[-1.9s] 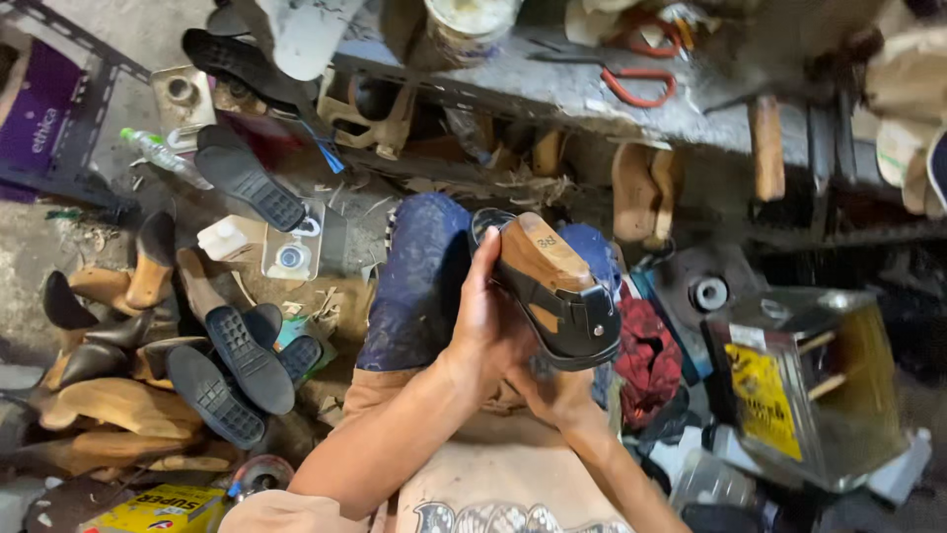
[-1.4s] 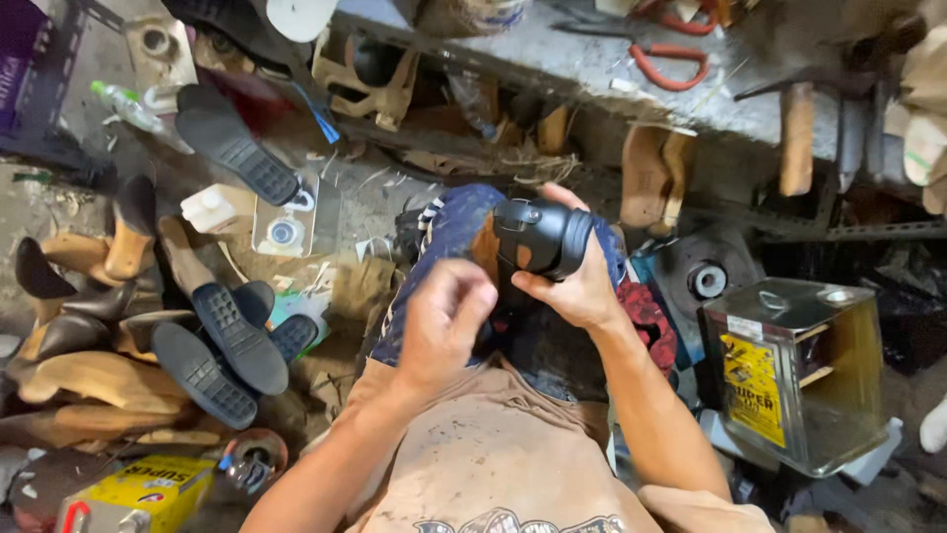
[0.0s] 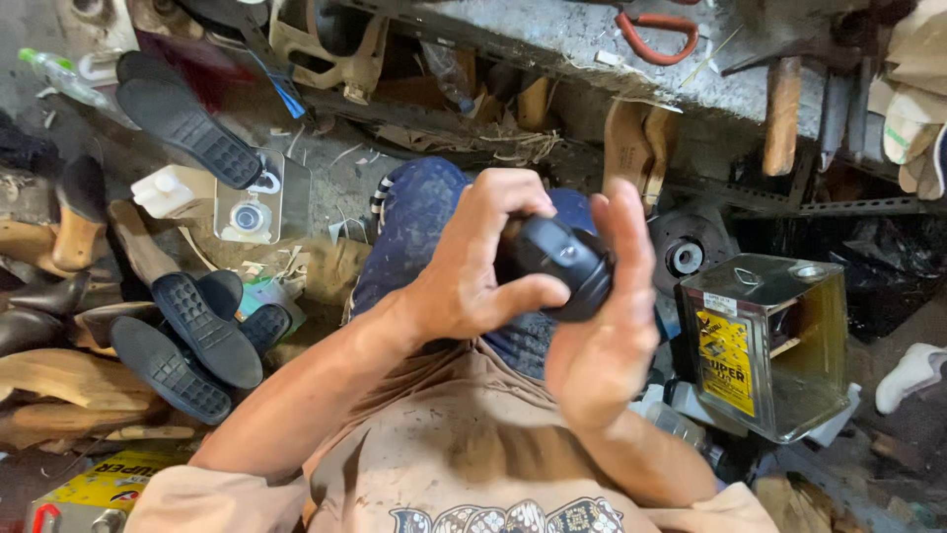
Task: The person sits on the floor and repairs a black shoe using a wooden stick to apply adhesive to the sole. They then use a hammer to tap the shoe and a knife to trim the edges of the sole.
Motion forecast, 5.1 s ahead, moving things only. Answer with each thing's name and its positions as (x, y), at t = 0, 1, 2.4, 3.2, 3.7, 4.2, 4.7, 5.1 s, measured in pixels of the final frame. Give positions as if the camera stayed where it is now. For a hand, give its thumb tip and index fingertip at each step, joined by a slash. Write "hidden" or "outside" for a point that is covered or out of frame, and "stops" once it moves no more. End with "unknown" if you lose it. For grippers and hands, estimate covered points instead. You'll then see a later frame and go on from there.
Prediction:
black shoe on a wooden last: (550, 264) (523, 342) (504, 302) (518, 350) (522, 361) (507, 347) (469, 327) (454, 327)
black rubber sole: (595, 284) (526, 382) (514, 336) (523, 385) (526, 394) (508, 386) (472, 374) (462, 367)
thin wooden stick: hidden hidden (713, 65) (621, 317) (603, 443) (599, 427) (541, 410) (514, 409)
left hand: (550, 295)/(536, 208) (538, 391)/(546, 275) (532, 343)/(510, 242) (545, 378)/(537, 299) (542, 391)/(538, 309) (521, 382)/(515, 303) (465, 375)/(444, 304) (432, 379)/(405, 310)
right hand: (622, 255)/(611, 197) (535, 402)/(615, 308) (697, 96)/(690, 101) (634, 313)/(619, 303) (621, 465)/(586, 428) (609, 444)/(578, 419) (564, 419)/(530, 405) (531, 416)/(500, 404)

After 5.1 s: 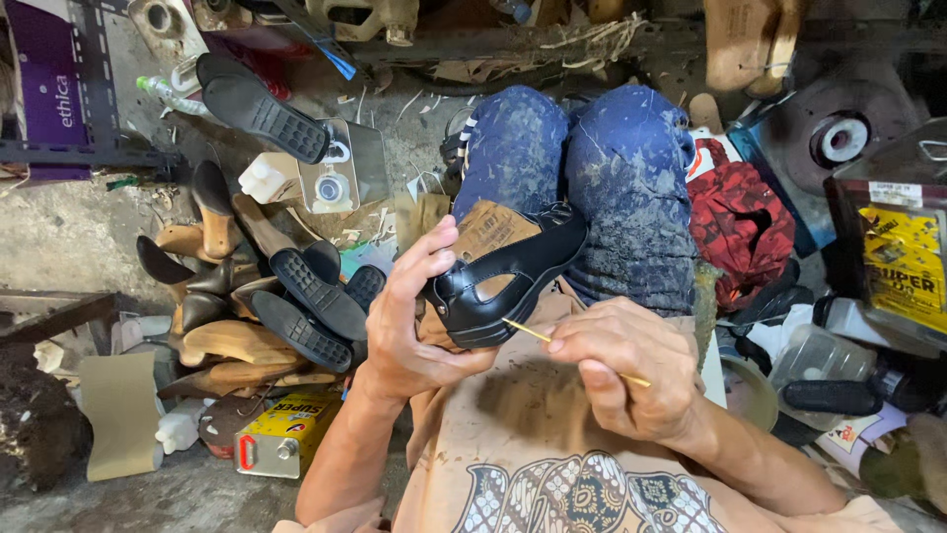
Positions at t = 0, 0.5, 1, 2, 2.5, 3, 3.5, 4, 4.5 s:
black shoe on a wooden last: (507, 269) (495, 275) (532, 279) (500, 271) (483, 273) (481, 275) (472, 298) (536, 243) (548, 237)
black rubber sole: (521, 311) (506, 320) (543, 326) (509, 314) (494, 304) (488, 308) (485, 333) (542, 278) (555, 274)
thin wooden stick: (576, 352) (549, 253) (627, 374) (583, 305) (540, 313) (549, 313) (562, 234) (626, 211) (564, 304)
left hand: (495, 326)/(448, 258) (513, 317)/(467, 256) (540, 322)/(512, 259) (476, 330)/(443, 278) (455, 340)/(402, 289) (455, 337)/(406, 298) (449, 355)/(408, 310) (503, 304)/(539, 291) (511, 303)/(553, 284)
right hand: (595, 360)/(562, 348) (527, 308)/(518, 272) (657, 404)/(615, 367) (598, 308)/(572, 314) (555, 317)/(532, 314) (553, 319)/(531, 315) (561, 291)/(544, 260) (606, 259)/(600, 225) (571, 317)/(556, 303)

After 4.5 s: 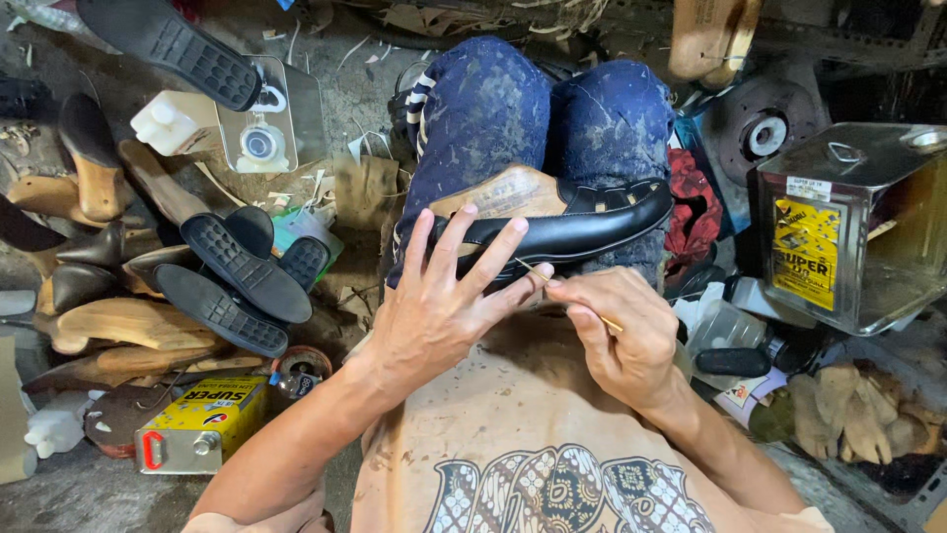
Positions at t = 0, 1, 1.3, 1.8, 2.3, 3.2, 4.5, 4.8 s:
black shoe on a wooden last: (545, 219) (544, 220) (548, 217) (552, 222) (545, 220) (658, 243) (653, 263) (652, 260)
black rubber sole: (550, 259) (549, 260) (553, 253) (556, 257) (552, 256) (658, 306) (665, 328) (659, 322)
thin wooden stick: (570, 295) (658, 283) (662, 278) (723, 242) (718, 227) (758, 245) (763, 410) (794, 404)
left hand: (500, 289)/(550, 270) (483, 287)/(553, 266) (485, 283)/(554, 266) (497, 282)/(549, 268) (515, 291)/(544, 267) (625, 319)/(603, 189) (678, 331)/(660, 233) (669, 322)/(643, 224)
right hand: (580, 309)/(558, 292) (664, 294)/(636, 288) (675, 283)/(648, 277) (743, 246)/(703, 243) (761, 234)/(711, 231) (698, 322)/(718, 258) (781, 446)/(747, 398) (822, 437)/(765, 389)

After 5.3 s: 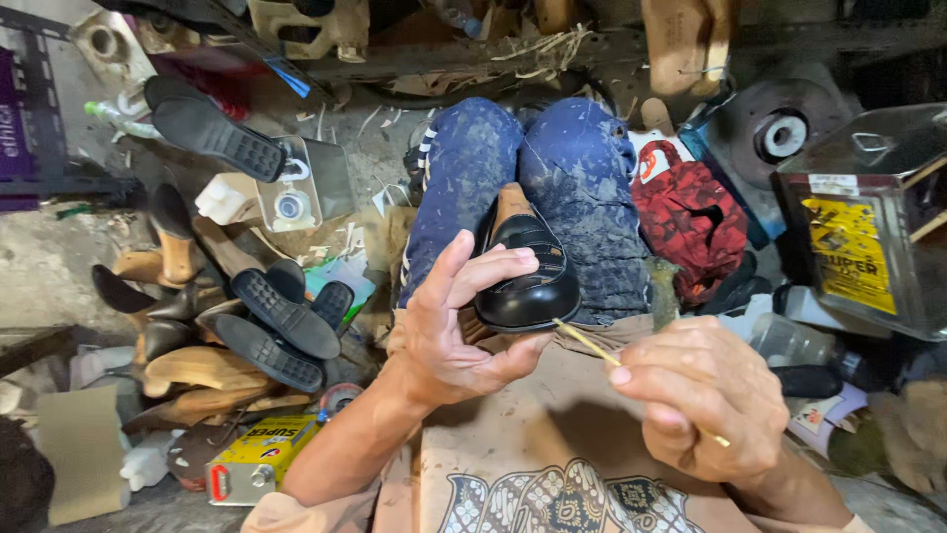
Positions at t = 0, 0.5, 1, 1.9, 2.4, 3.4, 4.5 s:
black shoe on a wooden last: (525, 266) (494, 264) (468, 258) (430, 257) (440, 252) (453, 252) (448, 264)
black rubber sole: (530, 326) (497, 324) (488, 293) (445, 294) (451, 295) (471, 282) (469, 289)
thin wooden stick: (639, 381) (579, 368) (520, 350) (465, 227) (481, 257) (519, 277) (504, 185)
left hand: (546, 331)/(463, 243) (483, 333)/(394, 254) (424, 333)/(329, 258) (350, 333)/(367, 295) (378, 341)/(438, 308) (379, 345)/(436, 312) (354, 348)/(423, 319)
right hand: (655, 410)/(617, 372) (608, 381)/(566, 361) (533, 367)/(500, 351) (460, 268)/(453, 225) (463, 299)/(455, 259) (518, 275)/(509, 277) (532, 277)/(492, 188)

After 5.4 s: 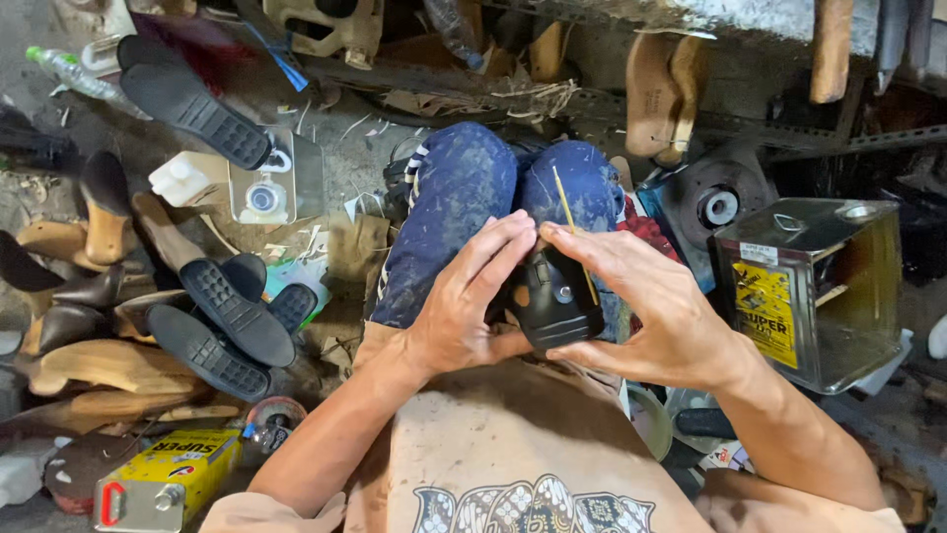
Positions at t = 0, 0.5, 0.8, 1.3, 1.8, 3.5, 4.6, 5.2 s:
black shoe on a wooden last: (553, 293) (553, 254) (565, 250) (564, 244) (579, 240) (574, 186) (476, 247) (523, 311)
black rubber sole: (568, 341) (584, 277) (594, 270) (593, 266) (602, 263) (588, 213) (498, 246) (541, 303)
thin wooden stick: (574, 234) (760, 298) (636, 319) (653, 308) (669, 293) outside stops
dark metal pincers: (904, 36) (904, 36) hidden hidden hidden outside outside (690, 458)
left hand: (545, 337)/(532, 235) (583, 299)/(597, 201) (586, 306)/(604, 198) (585, 304)/(602, 196) (578, 298)/(603, 201) outside/(945, 273) (517, 241)/(506, 180) (560, 351)/(543, 257)
right hand: (549, 351)/(559, 235) (778, 292)/(762, 272) (651, 313)/(629, 303) (653, 300)/(639, 296) (702, 273)/(665, 281) outside outside (617, 409)/(585, 393)

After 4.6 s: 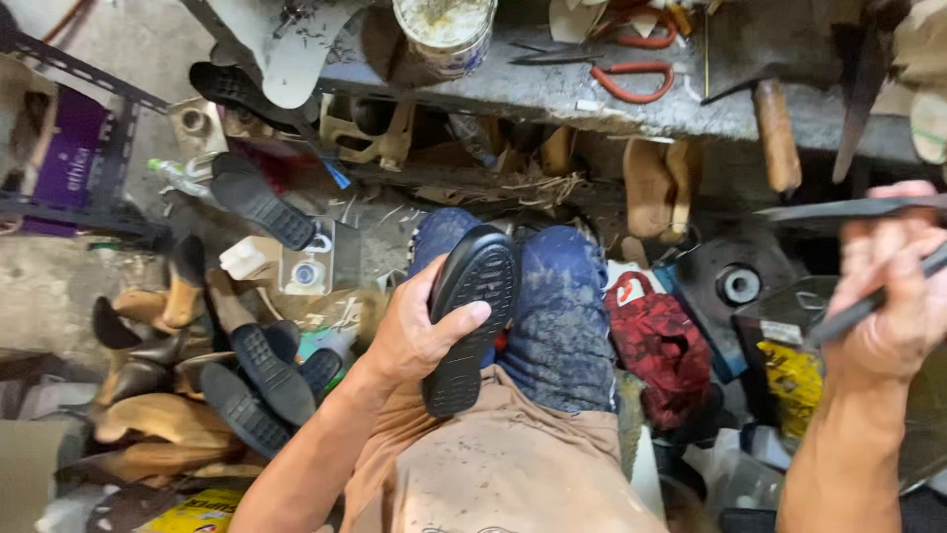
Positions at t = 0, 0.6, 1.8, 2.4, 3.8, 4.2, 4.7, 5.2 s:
black shoe on a wooden last: (451, 314) (481, 367) (472, 326) (473, 325) (477, 302) (477, 302) (477, 302) (520, 315)
black rubber sole: (473, 314) (503, 359) (472, 339) (472, 338) (478, 439) (308, 298) (308, 298) (352, 264)
dark metal pincers: (866, 252) (572, 449) (874, 116) (860, 89) hidden hidden hidden hidden
left hand: (483, 309)/(481, 260) (514, 405)/(500, 322) (475, 274)/(491, 278) (477, 276)/(492, 279) (359, 369)/(393, 334) (346, 388)/(350, 361) (370, 327)/(383, 319) (413, 290)/(409, 289)
right hand: (904, 239)/(908, 243) (573, 466)/(546, 449) (875, 157)/(899, 144) (872, 87)/(869, 69) (488, 486)/(474, 471) (363, 465)/(353, 465) (516, 308)/(511, 305) (575, 280)/(579, 262)

